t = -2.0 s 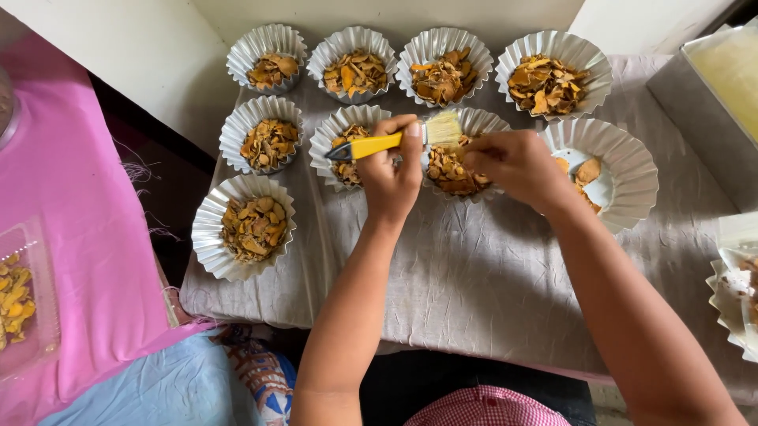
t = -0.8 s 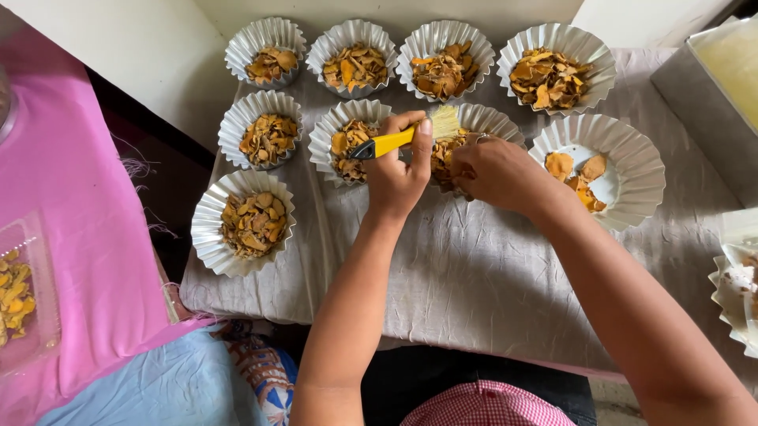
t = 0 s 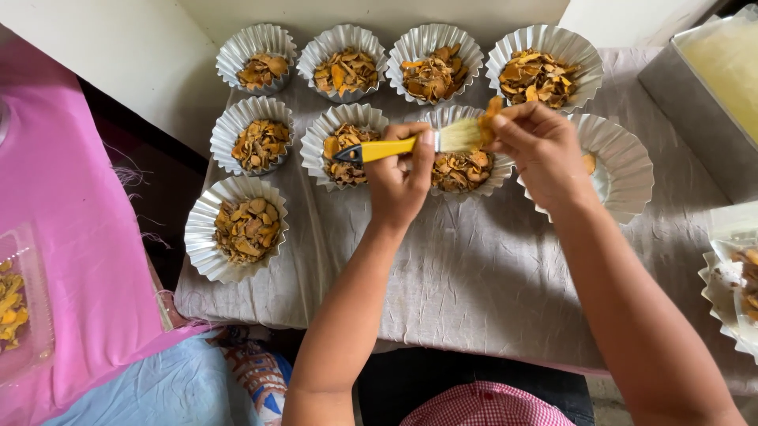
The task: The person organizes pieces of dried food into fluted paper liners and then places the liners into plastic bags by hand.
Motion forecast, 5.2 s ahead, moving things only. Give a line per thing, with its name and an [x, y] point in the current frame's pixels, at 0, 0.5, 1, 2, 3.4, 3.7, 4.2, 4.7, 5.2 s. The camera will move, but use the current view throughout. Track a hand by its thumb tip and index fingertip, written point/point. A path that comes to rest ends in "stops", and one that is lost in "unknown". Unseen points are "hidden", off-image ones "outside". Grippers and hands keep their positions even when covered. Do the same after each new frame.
yellow-handled brush: [409, 144] [389, 137] [387, 140] [394, 140] [386, 138] [386, 139] [391, 140] [389, 135] [394, 131]
left hand: [430, 137]/[432, 134] [412, 129]/[413, 121] [409, 129]/[410, 121] [417, 129]/[414, 121] [409, 128]/[402, 114] [407, 127]/[401, 117] [411, 130]/[405, 122] [404, 123]/[406, 116] [416, 123]/[417, 119]
right hand: [499, 117]/[499, 116] [514, 145]/[511, 136] [485, 138]/[484, 143] [489, 164]/[496, 158] [493, 163]/[496, 150] [446, 161]/[452, 142] [457, 159]/[454, 151] [481, 129]/[478, 121] [568, 154]/[556, 150]

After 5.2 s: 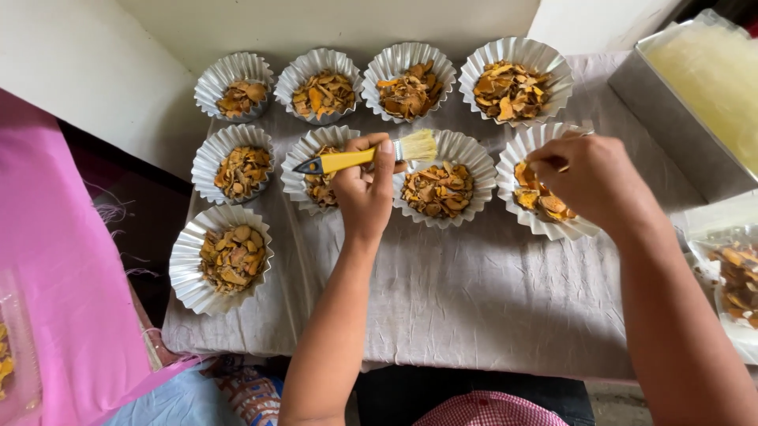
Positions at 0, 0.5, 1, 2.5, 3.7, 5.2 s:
yellow-handled brush: [367, 156] [374, 150] [372, 162] [369, 166] [362, 160] [399, 155]
left hand: [387, 148]/[389, 142] [396, 140]/[398, 136] [392, 148]/[389, 139] [387, 151]/[385, 143] [384, 149]/[388, 149] [437, 144]/[430, 134]
right hand: [540, 165]/[529, 161] [443, 188]/[440, 173] [436, 182]/[436, 177] [439, 201]/[447, 184] [471, 157]/[467, 160] [460, 150]/[457, 147]

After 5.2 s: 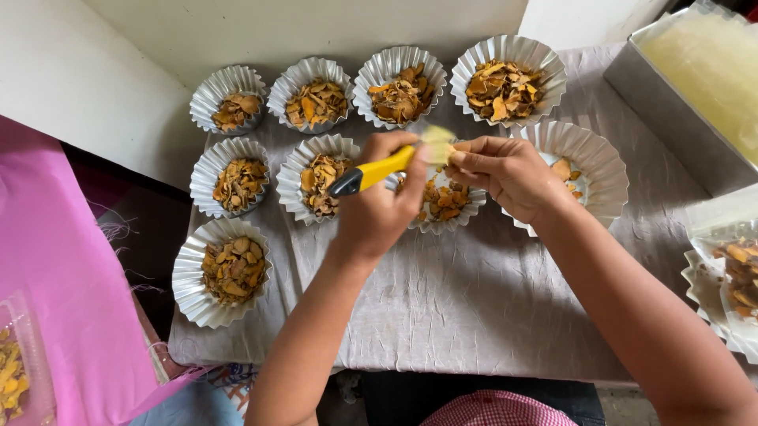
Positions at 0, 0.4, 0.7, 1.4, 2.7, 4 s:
yellow-handled brush: [391, 166] [403, 170] [375, 157] [370, 163] [365, 164] [347, 157]
left hand: [428, 153]/[421, 143] [422, 153]/[418, 145] [401, 145]/[396, 140] [391, 144]/[380, 135] [396, 152]/[390, 148] [376, 142]/[378, 141]
right hand: [455, 155]/[453, 151] [469, 163]/[467, 157] [528, 186]/[530, 168] [430, 188]/[426, 184] [524, 162]/[525, 153] [479, 161]/[481, 152]

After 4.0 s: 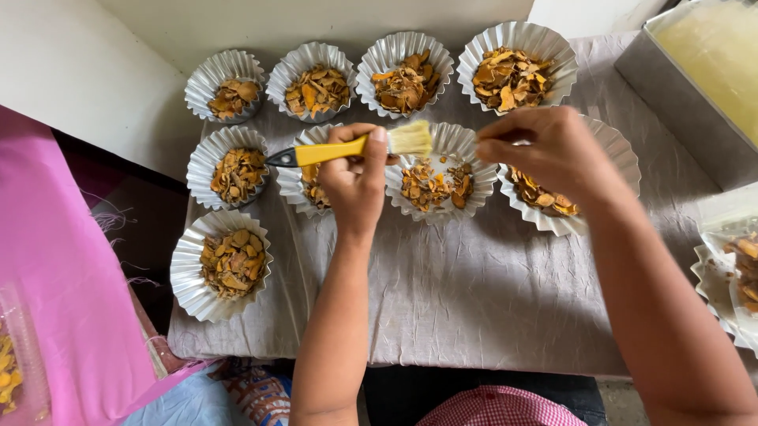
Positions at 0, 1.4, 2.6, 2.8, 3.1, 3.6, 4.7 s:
yellow-handled brush: [349, 149] [380, 158] [357, 154] [360, 154] [381, 157] [368, 154] [383, 156]
fluted silver cup: [441, 173] [441, 173] [441, 173] [441, 173] [441, 173] [441, 173] [445, 197]
dried orange slice: hidden hidden hidden [435, 174] [449, 150] hidden hidden
left hand: [380, 133]/[381, 133] [415, 147]/[409, 144] [384, 136]/[377, 133] [389, 139]/[385, 136] [405, 144]/[399, 140] [398, 141]/[392, 137] [411, 147]/[407, 150]
right hand: [484, 154]/[487, 145] [457, 143]/[453, 136] [424, 197]/[428, 183] [439, 174]/[439, 168] [447, 152]/[450, 146] [557, 160]/[541, 167] [451, 223]/[455, 207]

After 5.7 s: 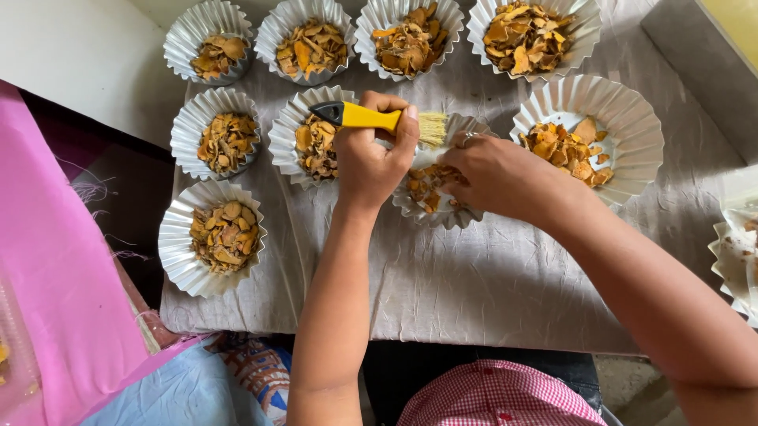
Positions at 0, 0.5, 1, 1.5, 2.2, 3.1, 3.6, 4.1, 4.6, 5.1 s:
yellow-handled brush: [379, 121] [372, 118] [379, 130] [352, 115] [350, 111] [358, 119] [449, 144] [421, 142] [344, 105] [338, 105]
left hand: [410, 109]/[407, 114] [408, 109]/[406, 113] [424, 130]/[422, 127] [390, 107]/[388, 111] [387, 102]/[383, 105] [398, 109]/[395, 111] [463, 154]/[460, 165] [445, 165]/[436, 174] [373, 97]/[369, 104] [365, 99]/[364, 104]
right hand: [448, 192]/[453, 179] [453, 166]/[446, 160] [460, 149]/[453, 139] [495, 138]/[489, 123] [431, 207]/[410, 185] [462, 139]/[454, 125] [578, 147]/[566, 134] [545, 142]/[539, 136] [421, 201]/[427, 154] [395, 183]/[413, 153]

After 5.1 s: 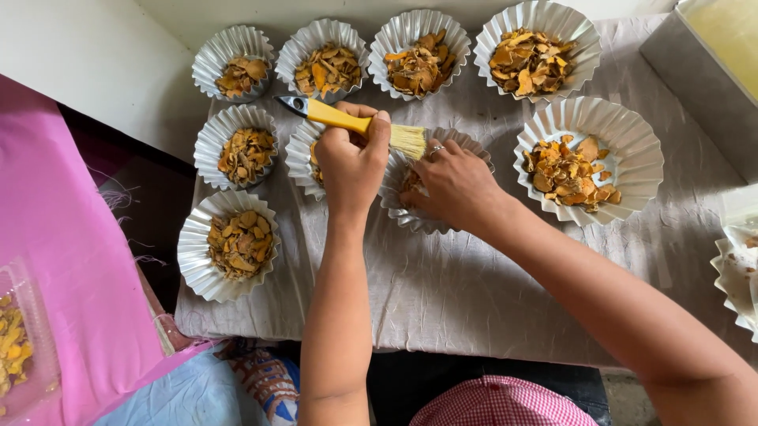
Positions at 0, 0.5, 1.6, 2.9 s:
yellow-handled brush: [354, 123] [357, 124] [448, 156] [444, 152]
left hand: [379, 118]/[378, 123] [383, 119]/[383, 126] [470, 169]/[459, 178] [462, 174]/[455, 181]
right hand: [405, 197]/[423, 169] [428, 188]/[432, 188] [589, 143]/[571, 135] [495, 221]/[495, 208]

